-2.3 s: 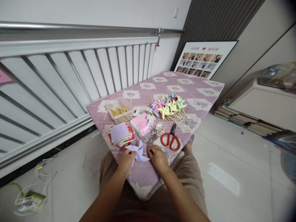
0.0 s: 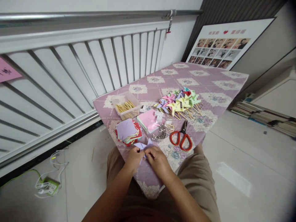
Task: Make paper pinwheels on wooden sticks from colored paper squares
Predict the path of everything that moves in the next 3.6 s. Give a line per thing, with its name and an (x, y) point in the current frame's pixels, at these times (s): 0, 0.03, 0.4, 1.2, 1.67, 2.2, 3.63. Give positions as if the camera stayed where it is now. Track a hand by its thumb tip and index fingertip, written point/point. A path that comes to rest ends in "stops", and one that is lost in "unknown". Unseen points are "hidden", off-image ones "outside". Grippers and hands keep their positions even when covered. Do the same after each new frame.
right hand: (148, 153)/(145, 157) (148, 153)/(145, 157) (148, 153)/(145, 156) (148, 152)/(148, 157) (148, 153)/(148, 157) (147, 152)/(151, 144) (148, 152)/(149, 153)

